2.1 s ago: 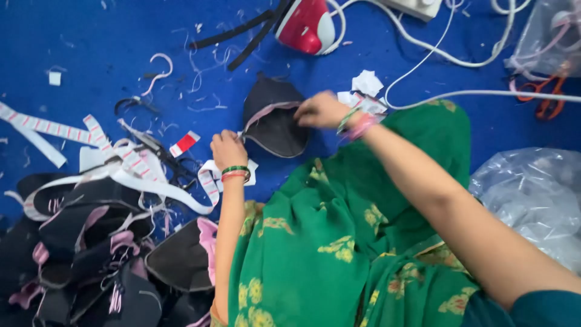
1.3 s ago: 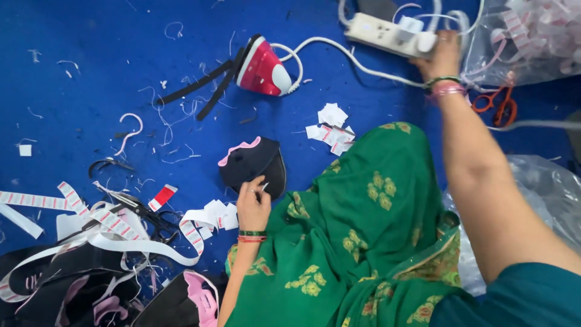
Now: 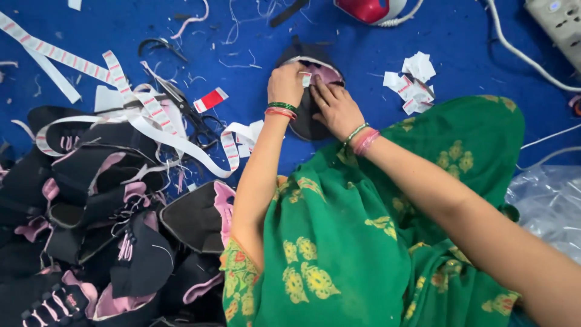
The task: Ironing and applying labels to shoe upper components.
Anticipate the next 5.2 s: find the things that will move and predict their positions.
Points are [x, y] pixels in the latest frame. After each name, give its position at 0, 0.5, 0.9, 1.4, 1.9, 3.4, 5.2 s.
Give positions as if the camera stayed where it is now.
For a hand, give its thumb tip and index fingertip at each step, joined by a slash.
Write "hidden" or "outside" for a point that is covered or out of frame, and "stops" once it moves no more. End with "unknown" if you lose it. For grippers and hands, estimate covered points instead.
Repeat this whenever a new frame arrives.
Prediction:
red and white iron: [370, 8] [370, 8] [370, 8] [370, 8] [377, 87] [325, 78] outside
black shoe upper with pink lining: [309, 86] [306, 85] [307, 81] [305, 83] [305, 77] [304, 68] hidden
black shoe upper with pink lining: [102, 162] [102, 162] [102, 162] [102, 162] [102, 162] [102, 162] [61, 217]
left hand: [299, 72]/[305, 65] [307, 74]/[306, 71] [299, 98]/[303, 77] [295, 96]/[298, 75] [294, 93]/[301, 68] [306, 96]/[283, 56] [91, 192]/[35, 171]
right hand: [316, 120]/[311, 85] [317, 115]/[312, 75] [316, 108]/[311, 72] [377, 35]/[418, 7] [367, 89]/[364, 56] [304, 71]/[307, 45] outside

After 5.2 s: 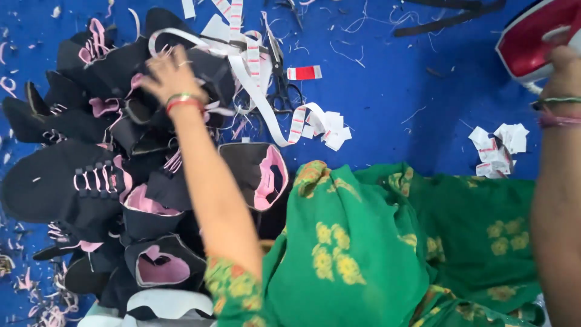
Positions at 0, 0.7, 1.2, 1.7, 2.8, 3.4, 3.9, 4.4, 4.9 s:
red and white iron: [540, 44] [578, 72] stops
black shoe upper with pink lining: [168, 86] [340, 64] [423, 98] [413, 96] [428, 91] [423, 96] [427, 93] stops
left hand: [198, 82]/[173, 39] [325, 18]/[313, 6] [350, 80]/[361, 75] [331, 112]/[327, 106] [422, 91]/[432, 86] [420, 88]/[420, 82] [419, 92]/[421, 86] [423, 88]/[421, 90] [410, 96]/[422, 84]
right hand: [549, 56]/[553, 36] [531, 110]/[548, 100] [438, 110]/[446, 102] [423, 143]/[429, 140] [414, 125]/[434, 91] [413, 124]/[427, 90] [418, 124]/[439, 93] stops

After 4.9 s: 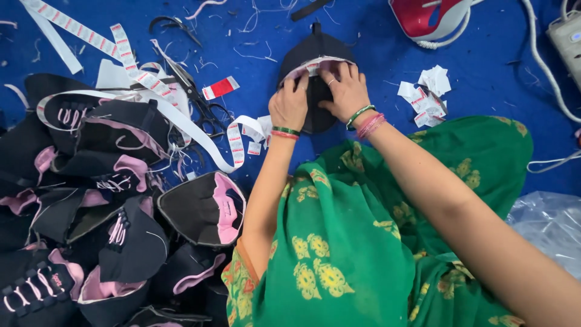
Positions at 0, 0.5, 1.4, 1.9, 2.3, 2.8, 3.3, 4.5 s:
red and white iron: [429, 18] [429, 18] [424, 24] [354, 75] [358, 78] [344, 84] [359, 94] [338, 76]
left hand: [301, 85]/[306, 70] [297, 94]/[306, 67] [306, 95]/[310, 61] [307, 92]/[311, 61] [304, 92]/[306, 59] [308, 94]/[295, 67] [309, 92]/[292, 59] [299, 92]/[299, 61]
right hand: [322, 106]/[320, 71] [321, 105]/[319, 68] [420, 6]/outside [325, 73]/[331, 45] [333, 70]/[343, 41] [328, 79]/[330, 50] [339, 92]/[340, 67] [317, 66]/[325, 39]

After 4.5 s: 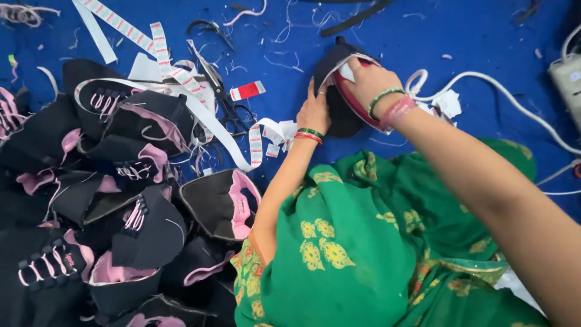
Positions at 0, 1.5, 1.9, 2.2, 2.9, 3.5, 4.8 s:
red and white iron: [363, 91] [435, 36] [435, 36] [435, 36] [435, 36] [435, 36] [436, 48]
black shoe upper with pink lining: [150, 123] [241, 59] [324, 88] [326, 83] [335, 91] [336, 90] [341, 85]
small white label: hidden hidden hidden hidden [304, 103] [337, 79] [337, 74]
left hand: [322, 106]/[325, 79] [227, 48]/[220, 32] [274, 81]/[281, 79] [248, 142]/[245, 137] [290, 101]/[300, 90] [335, 77]/[335, 75] [328, 104]/[330, 71]
right hand: [344, 82]/[353, 61] [432, 93]/[441, 82] [340, 104]/[339, 93] [341, 101]/[349, 72] [344, 106]/[336, 94] [345, 111]/[341, 79] [433, 51]/[457, 38]

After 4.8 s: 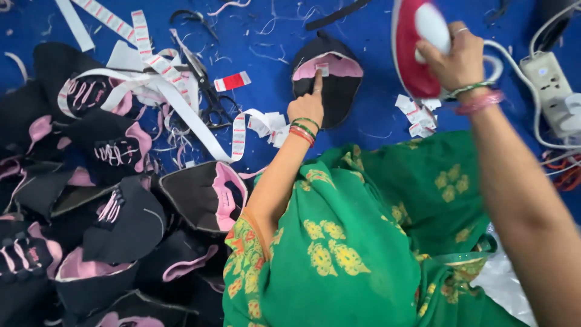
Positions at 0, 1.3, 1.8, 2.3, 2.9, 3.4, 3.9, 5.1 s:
red and white iron: [422, 47] [349, 83] [362, 95] [343, 80] [418, 88] [429, 37] [422, 44] [422, 44]
black shoe upper with pink lining: [327, 82] [329, 73] [334, 71] [327, 69] outside hidden hidden hidden
black shoe upper with pink lining: [203, 196] [203, 196] [203, 196] [203, 196] [203, 196] [182, 206] [113, 125] [298, 99]
left hand: [313, 101]/[316, 67] [314, 99]/[308, 75] [317, 99]/[305, 63] [313, 101]/[314, 63] outside [167, 197]/[147, 176] [97, 136]/[69, 128] [236, 130]/[235, 127]
right hand: [418, 50]/[440, 38] [337, 78]/[339, 53] [351, 92]/[352, 68] [331, 71]/[337, 45] [401, 74]/[419, 53] [432, 44]/[444, 23] [395, 99]/[398, 94] [307, 124]/[297, 91]

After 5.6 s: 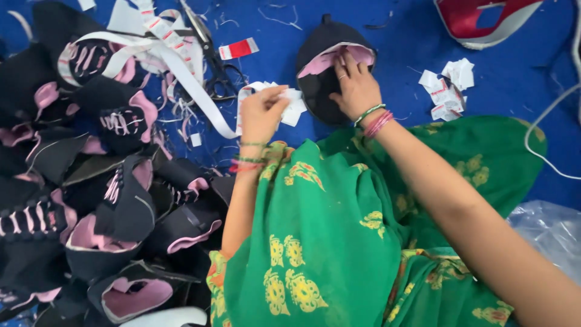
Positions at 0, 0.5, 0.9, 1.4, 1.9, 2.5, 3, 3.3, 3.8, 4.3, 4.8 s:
red and white iron: [486, 18] [486, 18] [486, 18] [486, 18] [453, 41] [380, 81] [381, 82] [376, 74] [376, 76] [363, 75] [368, 72]
black shoe upper with pink lining: [334, 73] [348, 56] [350, 54] [346, 65] [338, 78] [333, 79] [332, 73] [338, 70] [346, 75] [336, 75] [334, 69]
small white label: [289, 95] [335, 61] [334, 56] [336, 53] [337, 56] [338, 60] [339, 55] hidden hidden hidden hidden
left hand: [290, 99]/[290, 92] [333, 51]/[334, 50] [327, 76]/[336, 56] [322, 87]/[335, 51] [323, 89]/[336, 56] [323, 94]/[337, 57] [325, 89]/[333, 57] [329, 87]/[333, 65] [333, 86]/[321, 48] [333, 89]/[319, 51] [324, 95]/[332, 54]
right hand: [334, 99]/[336, 58] [336, 103]/[344, 63] [336, 102]/[339, 62] [421, 66]/[443, 58] [449, 46]/[477, 12] [360, 77]/[373, 46] [360, 70]/[374, 42] [353, 58]/[368, 34] [360, 76]/[365, 50] [346, 67]/[358, 39] [348, 63]/[363, 37]

